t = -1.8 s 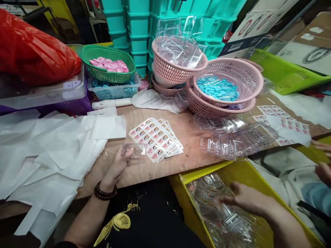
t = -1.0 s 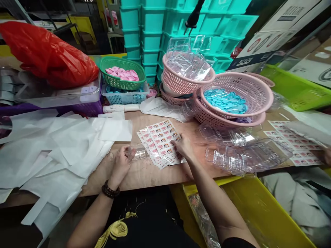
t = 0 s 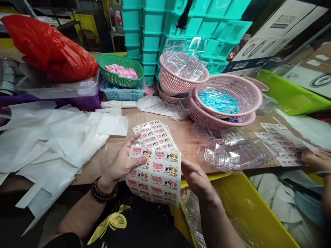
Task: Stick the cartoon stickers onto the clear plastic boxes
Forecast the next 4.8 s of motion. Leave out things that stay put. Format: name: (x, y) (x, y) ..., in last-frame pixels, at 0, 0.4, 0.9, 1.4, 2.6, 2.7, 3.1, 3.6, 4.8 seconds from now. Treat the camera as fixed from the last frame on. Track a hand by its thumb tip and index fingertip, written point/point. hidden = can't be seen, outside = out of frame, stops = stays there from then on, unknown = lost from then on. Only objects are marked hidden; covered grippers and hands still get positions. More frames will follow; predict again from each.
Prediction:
cartoon sticker sheet: (154, 176) (145, 177) (141, 176) (145, 182) (110, 170) (111, 173) (114, 175) stops
cartoon sticker: hidden hidden hidden (152, 171) (143, 140) (140, 138) (132, 139) (132, 140) (135, 140)
left hand: (148, 157)/(141, 135) (146, 169)/(144, 159) (144, 165)/(144, 167) (147, 169)/(147, 170) (108, 145)/(107, 157) (111, 140)/(110, 155) (131, 145)/(129, 136) (131, 148)/(130, 140) (130, 146)/(134, 142)
right hand: (180, 175)/(168, 168) (149, 166)/(149, 165) (151, 165)/(155, 165) (149, 167)/(152, 169) (145, 136)/(150, 137) (141, 134)/(146, 136) (134, 134)/(141, 137) (133, 135)/(141, 139) (140, 138)/(145, 139)

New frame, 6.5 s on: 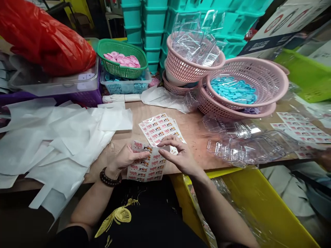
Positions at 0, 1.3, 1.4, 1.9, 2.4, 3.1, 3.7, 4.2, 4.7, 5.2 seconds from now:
cartoon sticker sheet: (147, 163) (149, 157) (137, 145) (122, 140) stops
clear plastic box: (191, 101) (191, 101) (191, 101) (182, 108) (161, 135) (158, 139) (154, 135) (155, 139) (151, 141) (153, 140)
cartoon sticker: hidden (153, 131) (181, 104) (192, 96) (167, 139) (172, 128) (187, 127) (170, 150) (154, 145) (154, 145)
left hand: (152, 154)/(152, 152) (150, 143)/(144, 135) (138, 133)/(130, 126) (145, 128)/(142, 122) (156, 128)/(158, 131) (156, 131)/(155, 136) (152, 140)/(148, 131) (145, 138)/(149, 136) (139, 137)/(146, 136) (142, 139)/(146, 136)
right hand: (158, 150)/(158, 147) (159, 129)/(158, 131) (179, 109)/(176, 106) (190, 117)/(190, 105) (170, 152)/(160, 147) (168, 143)/(174, 128) (175, 147)/(187, 138) (175, 148)/(178, 149) (158, 142)/(164, 146) (156, 142)/(163, 146)

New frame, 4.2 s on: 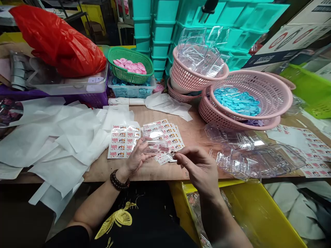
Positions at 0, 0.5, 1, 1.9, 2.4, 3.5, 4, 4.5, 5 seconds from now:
cartoon sticker sheet: (124, 142) (124, 142) (124, 142) (124, 142) (126, 141) (135, 155) (142, 168) (147, 167) (149, 169)
clear plastic box: hidden hidden hidden (154, 135) (150, 132) (150, 132) (150, 132) (150, 132) (148, 129)
cartoon sticker: (170, 155) (154, 149) (154, 149) hidden hidden hidden hidden hidden hidden
cartoon sticker: hidden hidden hidden hidden hidden hidden (145, 151) (155, 126) (149, 127)
left hand: (147, 141)/(150, 139) (140, 140)/(147, 139) (143, 142)/(147, 139) (152, 146)/(147, 134) (122, 134)/(111, 124) (135, 153)/(129, 154) (141, 155)/(133, 160) (147, 155)/(144, 155) (152, 155)/(150, 155)
right hand: (175, 153)/(178, 155) (158, 146)/(164, 150) (156, 146)/(163, 150) unknown

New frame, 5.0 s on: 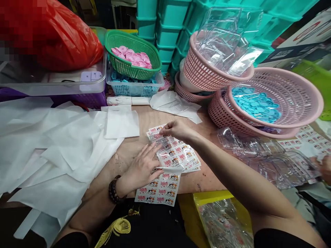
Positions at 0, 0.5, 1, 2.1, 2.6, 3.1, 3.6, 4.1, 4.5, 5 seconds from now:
cartoon sticker sheet: (159, 186) (158, 186) (159, 187) (171, 180) (189, 176) (180, 183) (179, 204) (178, 198) (176, 191) (180, 184)
clear plastic box: hidden hidden hidden hidden (155, 155) (157, 162) (157, 161) (158, 161) (158, 158) (154, 157)
cartoon sticker: hidden hidden hidden hidden hidden hidden hidden hidden (162, 157) (186, 137)
left hand: (162, 170)/(160, 169) (161, 170)/(160, 169) (161, 170)/(160, 169) (165, 172)/(163, 172) (164, 164)/(167, 167) (167, 168)/(166, 171) (173, 184)/(168, 178) (167, 164)/(163, 164) (168, 166)/(164, 160) (163, 164)/(162, 163)
right hand: (159, 132)/(162, 134) (159, 133)/(161, 134) (159, 132)/(162, 134) (157, 142)/(168, 141) unknown

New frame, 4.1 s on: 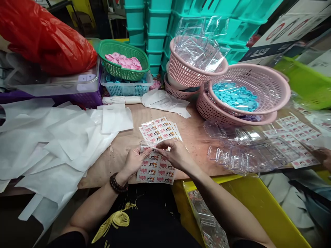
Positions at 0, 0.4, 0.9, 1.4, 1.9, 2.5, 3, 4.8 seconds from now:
cartoon sticker sheet: (156, 166) (154, 161) (156, 154) (174, 144) (173, 141) (173, 141) (173, 141) (183, 143)
clear plastic box: (146, 147) (147, 145) (144, 144) (145, 135) (144, 133) (149, 138) (146, 140) hidden
cartoon sticker: hidden (150, 144) (169, 125) (180, 110) (154, 112) (157, 142) (146, 141) hidden
left hand: (153, 148)/(152, 151) (155, 150)/(153, 148) (150, 148)/(151, 150) (135, 135)/(148, 141) (128, 130)/(146, 133) (137, 138)/(142, 135) (136, 138)/(142, 136) (170, 139)/(166, 130)
right hand: (155, 148)/(155, 149) (157, 146)/(154, 146) (164, 144)/(169, 125) (176, 129)/(176, 113) (152, 127)/(148, 113) (162, 138)/(167, 140) (150, 138)/(155, 139) unknown

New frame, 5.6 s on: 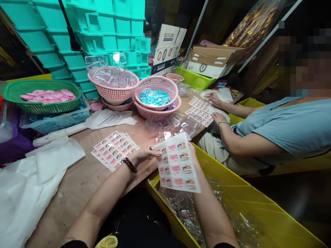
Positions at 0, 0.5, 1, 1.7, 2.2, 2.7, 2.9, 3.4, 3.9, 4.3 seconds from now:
cartoon sticker sheet: (177, 164) (129, 206) (58, 207) (57, 205) (60, 220) (77, 196) (75, 194) (67, 193) (71, 190) (65, 190)
clear plastic box: (153, 145) (114, 155) (76, 171) (76, 171) (76, 171) (80, 169) (79, 168) (76, 167) stops
cartoon sticker: hidden hidden hidden hidden (101, 193) (92, 165) (84, 168) (81, 169) (86, 170) (89, 168)
left hand: (160, 156)/(159, 147) (118, 197)/(118, 196) (85, 198)/(92, 200) (95, 188)/(94, 189) (90, 201)/(91, 205) (93, 200)/(96, 202) (95, 199)/(98, 200) (92, 201)/(96, 201) (93, 196)/(96, 196) (89, 195)/(91, 197)

